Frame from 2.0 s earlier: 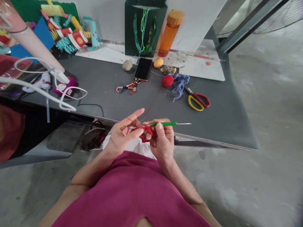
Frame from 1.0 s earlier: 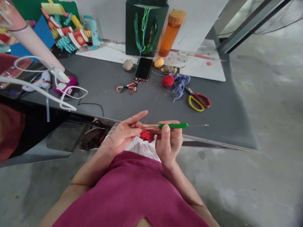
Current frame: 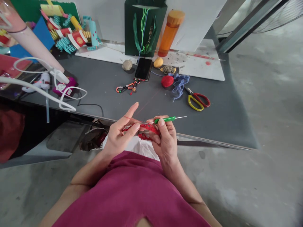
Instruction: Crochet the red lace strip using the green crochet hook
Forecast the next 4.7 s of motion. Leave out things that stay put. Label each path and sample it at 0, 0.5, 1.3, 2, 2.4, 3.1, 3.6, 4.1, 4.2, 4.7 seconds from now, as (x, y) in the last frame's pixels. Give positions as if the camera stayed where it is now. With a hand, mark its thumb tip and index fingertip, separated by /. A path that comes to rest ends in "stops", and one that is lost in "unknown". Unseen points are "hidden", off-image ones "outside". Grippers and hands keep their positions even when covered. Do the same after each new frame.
green crochet hook: (165, 120) (166, 121) (169, 128) (165, 126) (160, 132) (165, 123) (161, 132) (169, 161) (171, 169) (170, 177)
red lace strip: (147, 131) (146, 130) (148, 133) (147, 134) (144, 133) (146, 137) (144, 137) (142, 151) (143, 156) (143, 161)
left hand: (142, 124)/(140, 104) (138, 117)/(142, 104) (147, 127)/(144, 107) (145, 127)/(145, 111) (145, 126)/(144, 110) (146, 131)/(147, 115) (143, 127)/(144, 110) (146, 142)/(147, 118) (148, 147)/(150, 123) (148, 151)/(153, 130)
right hand: (157, 118)/(154, 119) (157, 119)/(154, 120) (157, 125)/(156, 124) (154, 125)/(150, 125) (149, 128)/(147, 126) (160, 122)/(155, 124) (149, 133)/(149, 129) (159, 118)/(151, 108) (164, 117)/(157, 109) (174, 136)/(171, 128)

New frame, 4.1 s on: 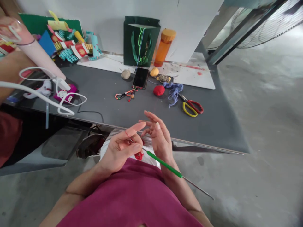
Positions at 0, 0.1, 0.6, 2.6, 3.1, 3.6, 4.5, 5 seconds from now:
green crochet hook: (163, 164) (165, 171) (166, 180) (149, 193) (134, 182) (137, 196) (139, 187) (142, 181)
red lace strip: (139, 154) (140, 159) (140, 165) (133, 166) (133, 166) (130, 166) (130, 162) (132, 158)
red yarn ball: (159, 91) (159, 91) (159, 91) (159, 91) (159, 91) (159, 91) (156, 91) (151, 94)
left hand: (143, 146)/(143, 124) (145, 151)/(146, 128) (145, 155)/(149, 134) (136, 160)/(144, 149) (127, 163)/(134, 162) (131, 160)/(139, 153) (133, 153)/(136, 154) (136, 151)/(140, 151)
right hand: (155, 123)/(147, 115) (160, 123)/(153, 115) (169, 141)/(165, 133) (158, 187)/(140, 175) unknown

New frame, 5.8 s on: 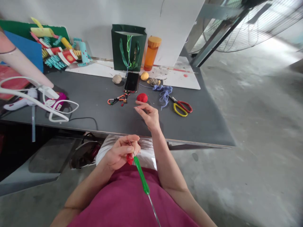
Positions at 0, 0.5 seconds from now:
green crochet hook: (142, 175) (146, 142)
red lace strip: (130, 159) (128, 148)
left hand: (134, 149)/(138, 138) (128, 133)/(123, 117)
right hand: (135, 107)/(135, 109) (135, 144)/(127, 134)

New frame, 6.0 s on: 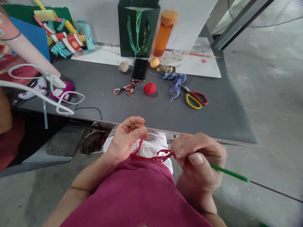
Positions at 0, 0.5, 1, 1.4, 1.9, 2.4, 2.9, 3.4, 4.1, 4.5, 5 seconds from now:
green crochet hook: (225, 171) (191, 127) (178, 126) (183, 125) (178, 125) (170, 131) (165, 135) (161, 130) (161, 123) (164, 122) (165, 118)
red lace strip: (159, 156) (161, 141) (154, 135) (157, 134) (154, 133) (152, 133) (148, 133) (144, 133) (143, 128) (146, 129) (147, 127)
left hand: (149, 129)/(142, 122) (122, 130)/(123, 119) (153, 128)/(155, 126) (120, 156)/(131, 134) (126, 110)/(136, 101) (146, 139)/(153, 121) (155, 130)/(143, 100) (148, 122)/(144, 105) (143, 116)/(142, 101) (148, 124)/(144, 103) (149, 129)/(138, 98)
right hand: (192, 157)/(181, 159) (211, 107)/(179, 121) (186, 103)/(163, 112) (194, 104)/(168, 107) (188, 105)/(166, 109) (182, 113)/(156, 114) (166, 127)/(150, 116) (159, 119)/(152, 119) (148, 121)/(151, 120) (151, 120)/(154, 118) (155, 117)/(154, 118)

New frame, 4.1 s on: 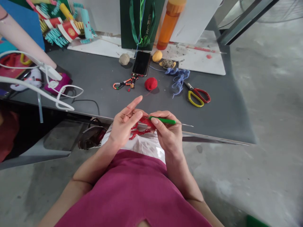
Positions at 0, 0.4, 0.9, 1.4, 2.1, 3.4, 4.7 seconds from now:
green crochet hook: (163, 120) (166, 119) (167, 116) (170, 117) (169, 117) (174, 117) (176, 119)
red lace strip: (143, 125) (146, 126) (148, 125) (149, 126) (149, 126) (147, 133) (147, 134)
left hand: (144, 112)/(143, 97) (149, 121)/(145, 99) (149, 126)/(139, 94) (146, 123)/(141, 98) (144, 122)/(142, 99) (148, 125)/(146, 109) (147, 123)/(146, 110)
right hand: (149, 118)/(151, 117) (153, 117)/(155, 115) (156, 114)/(155, 115) (157, 114)/(158, 115) (158, 115)/(159, 115) (164, 115)/(161, 117) (167, 118)/(162, 118)

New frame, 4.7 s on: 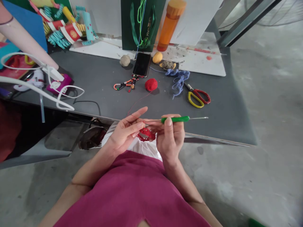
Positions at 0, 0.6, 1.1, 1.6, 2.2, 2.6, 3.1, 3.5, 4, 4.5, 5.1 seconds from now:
green crochet hook: (175, 119) (166, 126) (171, 126) (164, 120) (161, 132) (172, 121) (179, 119) (184, 131) (161, 132) (169, 117) (160, 132)
red lace strip: (146, 134) (146, 132) (146, 133) (148, 132) (145, 130) (150, 130) (150, 132) (151, 133) (144, 128) (148, 131) (144, 129)
left hand: (146, 124)/(146, 110) (148, 122)/(143, 106) (146, 122)/(144, 106) (146, 122)/(149, 110) (149, 130)/(144, 102) (147, 129)/(144, 104) (145, 129)/(145, 105) (144, 129)/(143, 105) (145, 123)/(146, 111) (146, 127)/(146, 110) (148, 125)/(145, 105)
right hand: (166, 119)/(162, 119) (152, 124)/(152, 122) (157, 123)/(157, 122) (157, 119)/(154, 120) (148, 125)/(149, 123) (164, 118)/(162, 120) (170, 119)/(166, 123) (164, 130)/(162, 128) (149, 128)/(149, 126) (162, 117)/(157, 118) (148, 128)/(149, 126)

